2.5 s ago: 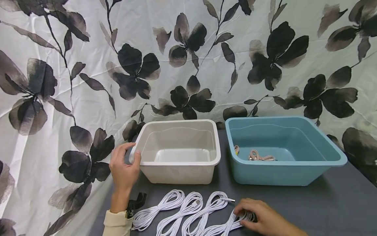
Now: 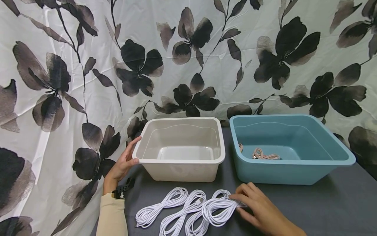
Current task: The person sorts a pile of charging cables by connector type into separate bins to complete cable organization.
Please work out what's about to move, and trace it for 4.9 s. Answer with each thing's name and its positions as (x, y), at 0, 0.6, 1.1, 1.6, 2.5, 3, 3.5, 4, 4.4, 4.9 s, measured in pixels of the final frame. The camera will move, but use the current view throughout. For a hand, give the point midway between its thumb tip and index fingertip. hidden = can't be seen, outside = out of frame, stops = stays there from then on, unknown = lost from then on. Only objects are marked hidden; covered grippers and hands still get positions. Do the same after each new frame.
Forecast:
coiled white charging cable: (227, 207) (219, 203) (219, 199) (217, 196) (211, 157) (200, 137) (192, 120) (183, 111) (177, 112) (171, 121)
right hand: (237, 204) (230, 203) (227, 200) (224, 196) (220, 161) (210, 142) (202, 124) (193, 116) (185, 117) (179, 125)

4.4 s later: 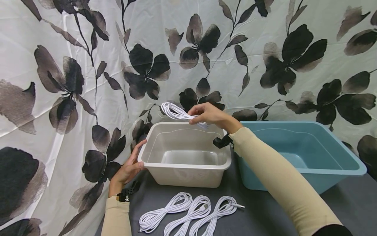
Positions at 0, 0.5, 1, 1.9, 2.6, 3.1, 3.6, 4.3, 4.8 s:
coiled white charging cable: (186, 116) (179, 124) (178, 135) (181, 152) (185, 156) stops
right hand: (193, 120) (187, 129) (187, 138) (190, 141) (195, 124) (227, 143) (232, 183) (220, 210) (219, 218)

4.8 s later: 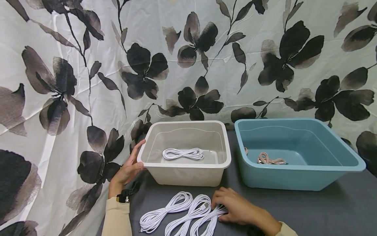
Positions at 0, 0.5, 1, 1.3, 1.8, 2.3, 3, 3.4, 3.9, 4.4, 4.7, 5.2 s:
coiled white charging cable: (214, 215) (214, 216) (211, 212) (210, 209) (210, 204) (211, 199) (214, 184) (214, 167) (209, 152) (203, 137) (198, 133) (191, 124)
right hand: (219, 217) (219, 217) (220, 212) (221, 207) (221, 201) (222, 196) (226, 181) (225, 166) (221, 151) (215, 138) (209, 134) (201, 125)

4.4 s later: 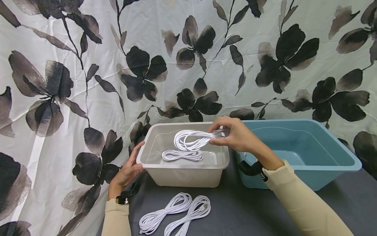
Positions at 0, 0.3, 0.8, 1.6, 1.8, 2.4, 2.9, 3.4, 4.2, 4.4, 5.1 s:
coiled white charging cable: (201, 138) (196, 133) (190, 125) (181, 126) (179, 129) (179, 136) (182, 144) (183, 154) stops
right hand: (214, 139) (208, 134) (200, 126) (190, 128) (187, 130) (188, 137) (189, 137) (187, 131) (197, 168) (197, 187) (194, 216)

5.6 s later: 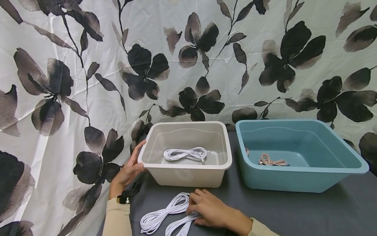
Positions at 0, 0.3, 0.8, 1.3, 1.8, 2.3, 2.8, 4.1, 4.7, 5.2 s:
coiled white charging cable: (189, 218) (189, 219) (189, 219) (186, 213) (185, 210) (186, 207) (185, 206) (185, 164) (183, 140) (183, 132)
right hand: (194, 220) (193, 221) (194, 219) (195, 211) (196, 209) (195, 206) (196, 205) (198, 165) (191, 141) (190, 133)

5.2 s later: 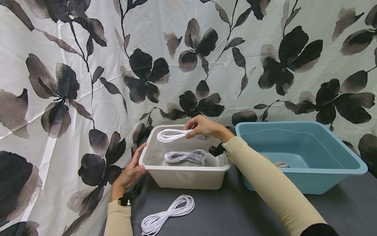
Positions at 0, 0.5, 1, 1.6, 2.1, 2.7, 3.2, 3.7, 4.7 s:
coiled white charging cable: (183, 134) (184, 137) (186, 141) (188, 154) stops
right hand: (190, 135) (190, 138) (193, 141) (192, 136) (193, 132) (188, 171) (178, 198) (174, 206) (173, 216)

